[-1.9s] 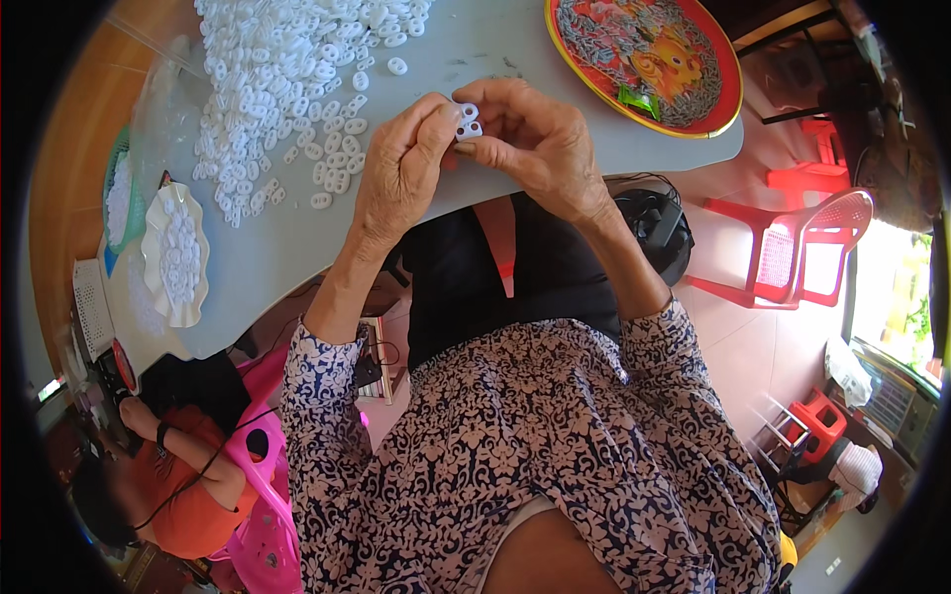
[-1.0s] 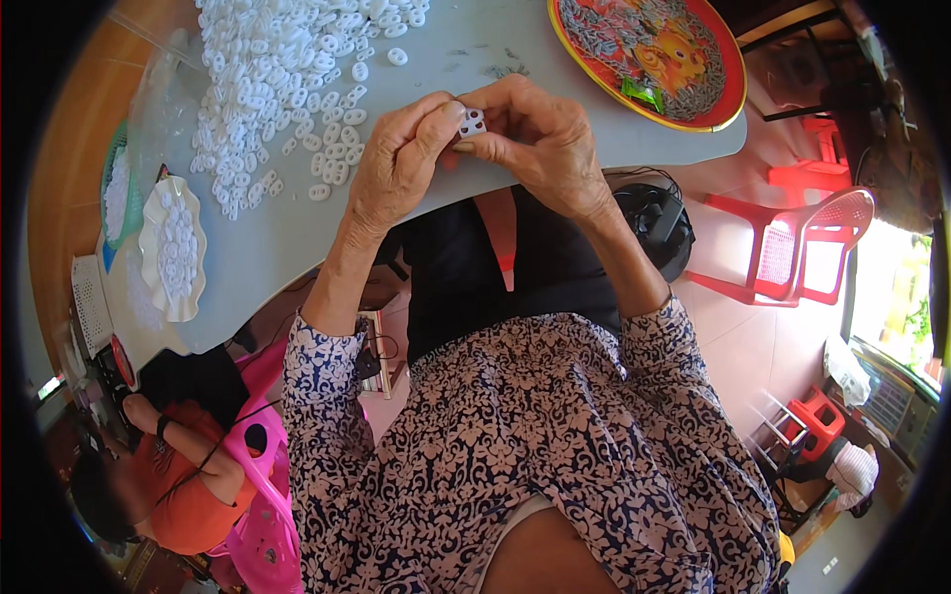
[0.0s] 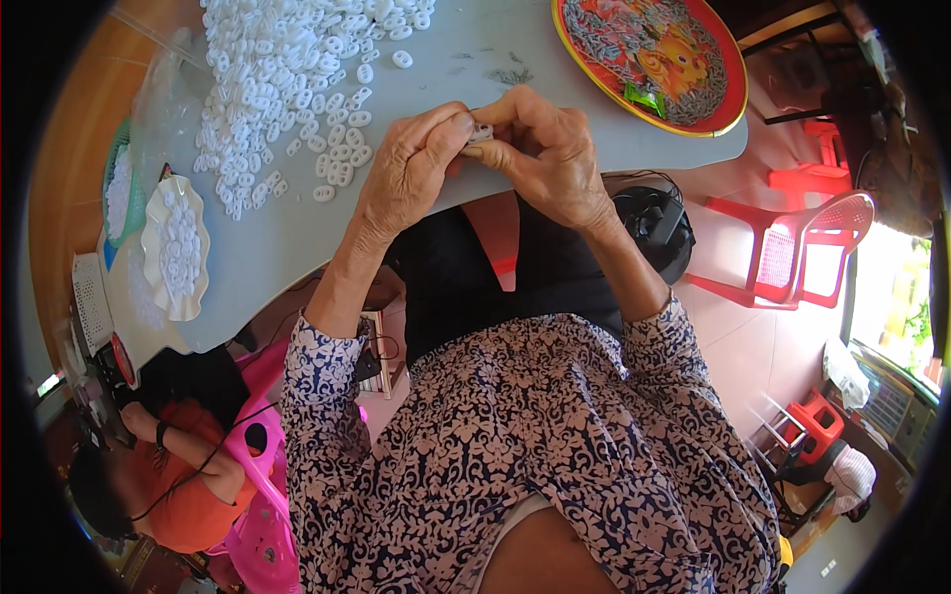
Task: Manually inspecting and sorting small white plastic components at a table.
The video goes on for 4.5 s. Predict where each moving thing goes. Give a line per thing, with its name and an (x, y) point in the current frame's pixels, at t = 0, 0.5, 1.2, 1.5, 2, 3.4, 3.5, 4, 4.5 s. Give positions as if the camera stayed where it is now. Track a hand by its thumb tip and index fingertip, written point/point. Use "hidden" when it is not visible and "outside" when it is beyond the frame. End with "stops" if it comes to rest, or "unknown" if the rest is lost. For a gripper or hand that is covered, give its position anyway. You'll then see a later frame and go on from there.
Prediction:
white oval two-hole plastic base: hidden hidden hidden hidden hidden (423, 109) (434, 117) (442, 127) (444, 127)
left hand: (464, 114)/(458, 138) (457, 113)/(458, 137) (471, 137)/(466, 145) (454, 145)/(458, 155) (464, 148)/(471, 163) (413, 110)/(422, 115) (425, 118)/(432, 124) (439, 126)/(442, 137) (441, 129)/(443, 137)
right hand: (468, 146)/(485, 128) (471, 145)/(471, 117) (483, 131)/(475, 120) outside (397, 38)/(387, 33) (427, 90)/(428, 97) (450, 58)/(451, 66) (473, 47)/(476, 46) (481, 33)/(479, 28)

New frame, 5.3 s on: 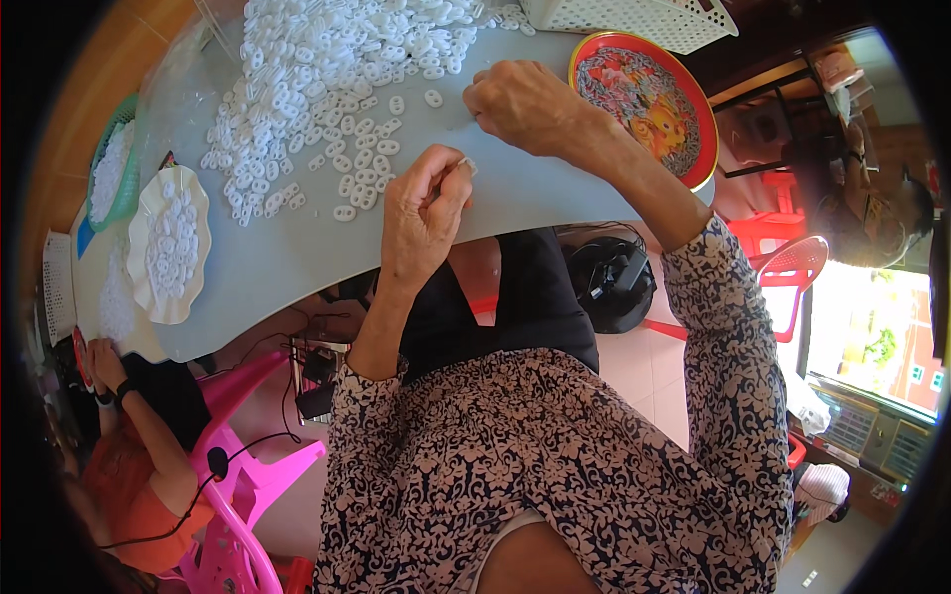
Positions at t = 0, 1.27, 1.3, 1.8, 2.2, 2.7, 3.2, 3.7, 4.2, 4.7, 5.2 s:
white oval two-hole plastic base: (468, 165) (481, 163) (481, 166) (485, 174) (487, 175) (489, 175) (494, 178) (493, 174) (491, 168) stops
left hand: (466, 170)/(467, 177) (478, 166)/(485, 168) (478, 167)/(485, 168) (480, 172)/(485, 180) (479, 171)/(484, 182) (482, 171)/(485, 185) (490, 177)/(489, 192) (490, 175)/(491, 186) (489, 169)/(489, 175) (487, 178)/(492, 183) (482, 173)/(489, 178)
right hand: (488, 108)/(490, 106) (498, 150)/(492, 139) (497, 152)/(491, 144) (496, 160)/(491, 165) (500, 162)/(492, 148) (503, 162)/(494, 147) (505, 163)/(495, 146) (501, 157)/(500, 166) (493, 148)/(493, 163) (498, 154)/(495, 165) (503, 149)/(494, 160)

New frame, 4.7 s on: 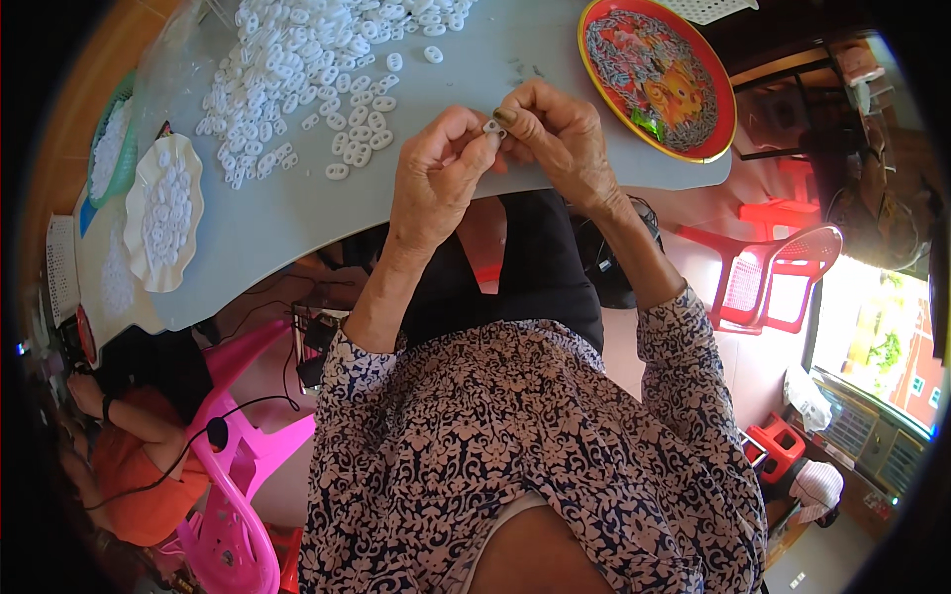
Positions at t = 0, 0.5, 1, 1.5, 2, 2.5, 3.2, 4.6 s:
white oval two-hole plastic base: (493, 129) (489, 127) (488, 118) (495, 121) (510, 105) (503, 108) (500, 109) (489, 121)
white oval two-hole plastic cover: (432, 53) (432, 53) (432, 53) (445, 70) (459, 88) (488, 113) (477, 88) (486, 106)
left hand: (491, 137)/(497, 142) (485, 130)/(493, 138) (487, 126)/(497, 129) (427, 52)/(419, 51) (466, 95)/(456, 79) (479, 120)/(485, 96) (468, 86)/(480, 106) (471, 98)/(465, 120)
right hand: (503, 111)/(500, 124) (508, 105)/(499, 118) (496, 115)/(496, 124) (501, 121)/(498, 121) (518, 102)/(504, 103) (521, 98)/(502, 101) (510, 110)/(501, 101) (485, 134)/(488, 97)

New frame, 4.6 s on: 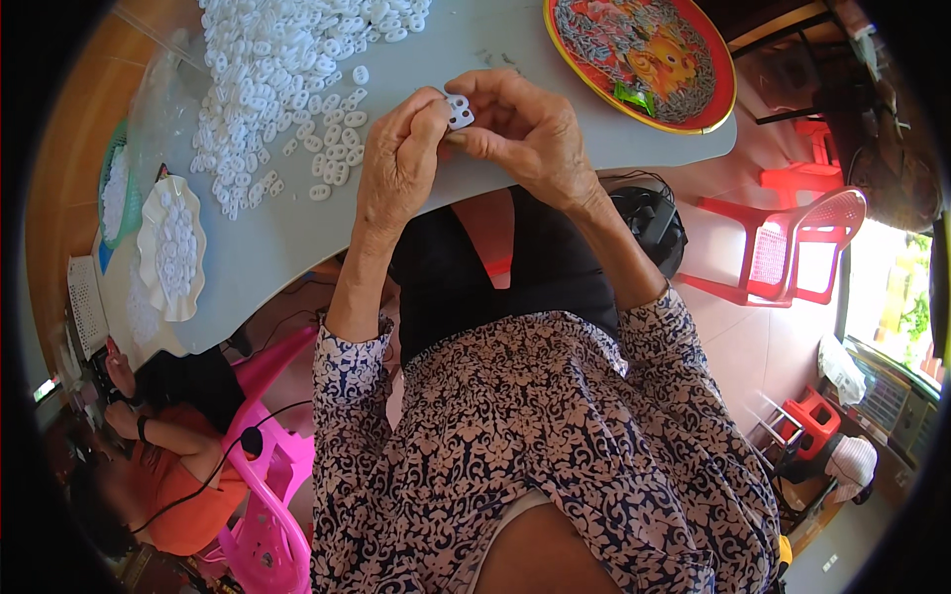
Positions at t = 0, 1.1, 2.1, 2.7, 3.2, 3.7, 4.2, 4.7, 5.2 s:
white oval two-hole plastic cover: (456, 104) (469, 129) hidden hidden hidden hidden hidden hidden hidden
white oval two-hole plastic base: hidden hidden hidden hidden hidden hidden (435, 78) (455, 85) (446, 94)
left hand: (438, 99)/(439, 121) (451, 124)/(437, 137) (445, 136)/(454, 160) (492, 148)/(486, 160) (519, 163)/(510, 172) (515, 158)/(506, 166) (429, 95)/(433, 94) (443, 94)/(451, 90) (445, 98)/(458, 101)
right hand: (457, 133)/(457, 94) (458, 147)/(474, 134) outside (412, 31)/(399, 24) (412, 57)/(404, 50) (415, 54)/(414, 46) (456, 59)/(443, 72) (483, 77)/(470, 87) (462, 80)/(459, 83)

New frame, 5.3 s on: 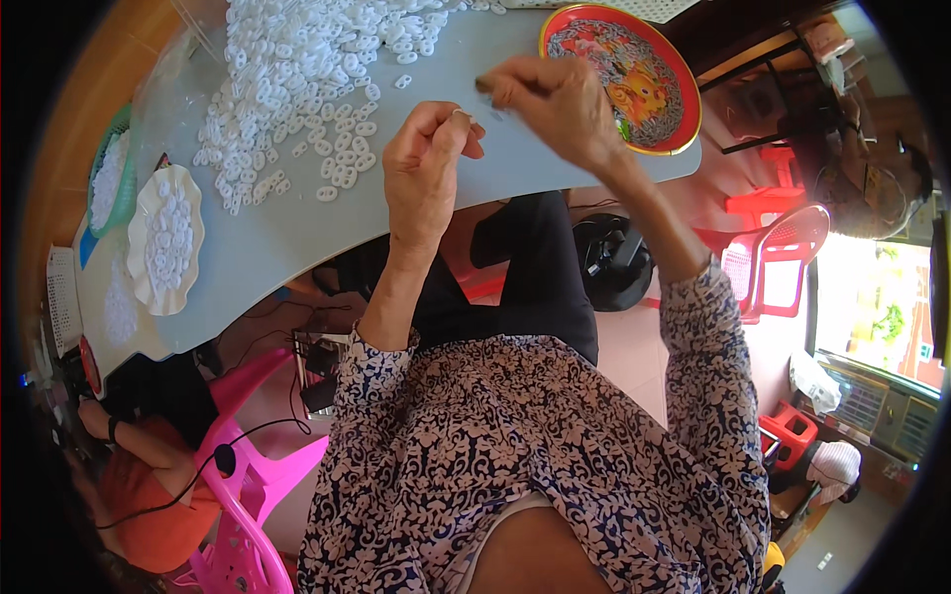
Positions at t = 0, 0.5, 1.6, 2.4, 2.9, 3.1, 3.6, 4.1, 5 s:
white oval two-hole plastic base: (462, 114) (482, 148) (485, 151) (493, 154) (493, 153) (492, 147) (503, 134) (503, 136) (508, 129)
left hand: (460, 119)/(468, 124) (479, 151)/(474, 161) (479, 148)/(478, 154) (487, 151)/(484, 159) (490, 153)/(486, 162) (488, 149)/(485, 156) (437, 120)/(441, 116) (403, 60)/(405, 51) (479, 122)/(492, 118)
right hand: (494, 85)/(489, 80) (498, 71)/(495, 65) (502, 137)/(494, 126) (503, 143)/(502, 119) (498, 141)/(494, 143) (496, 139)/(496, 142) (507, 137)/(501, 134) (503, 143)/(498, 137) (509, 134)/(500, 127)

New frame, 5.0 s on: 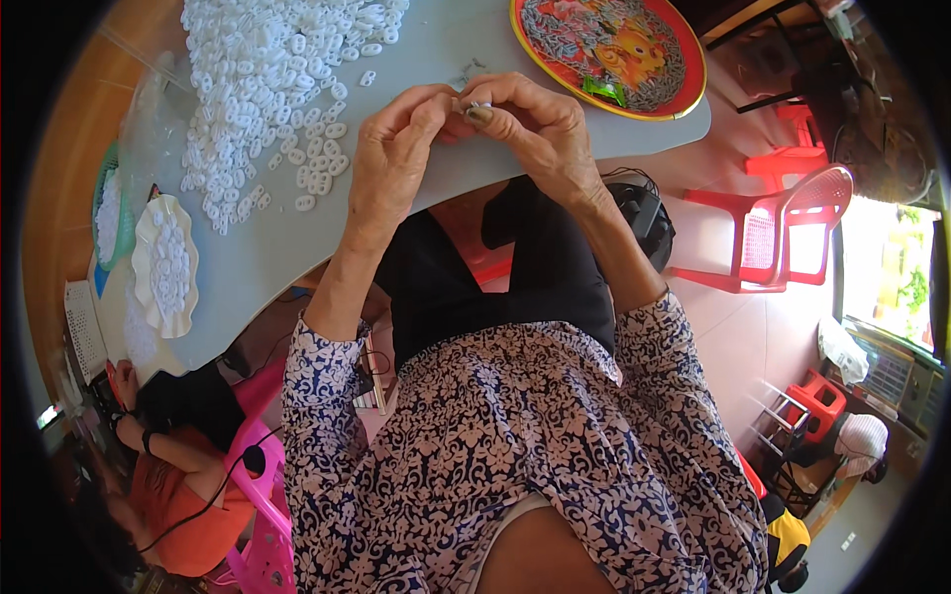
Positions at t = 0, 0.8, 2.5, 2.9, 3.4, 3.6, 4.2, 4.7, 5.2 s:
white oval two-hole plastic cover: (455, 102) (444, 102) (453, 95) (461, 96) (472, 91) (476, 90) (468, 93) (470, 91) (475, 107)
left hand: (446, 105)/(463, 99) (446, 110)/(458, 99) (442, 82)/(453, 78) (456, 84)/(464, 74) (469, 67)/(468, 62) (464, 83)/(460, 109) (458, 91)/(456, 110) stops
right hand: (477, 113)/(469, 108) (480, 112)/(469, 96) (479, 118)/(473, 97) (483, 113)/(479, 82) (484, 109)/(483, 78) (485, 109)/(483, 78) (484, 109)/(485, 75) (483, 111)/(482, 79) (467, 131)/(475, 96)

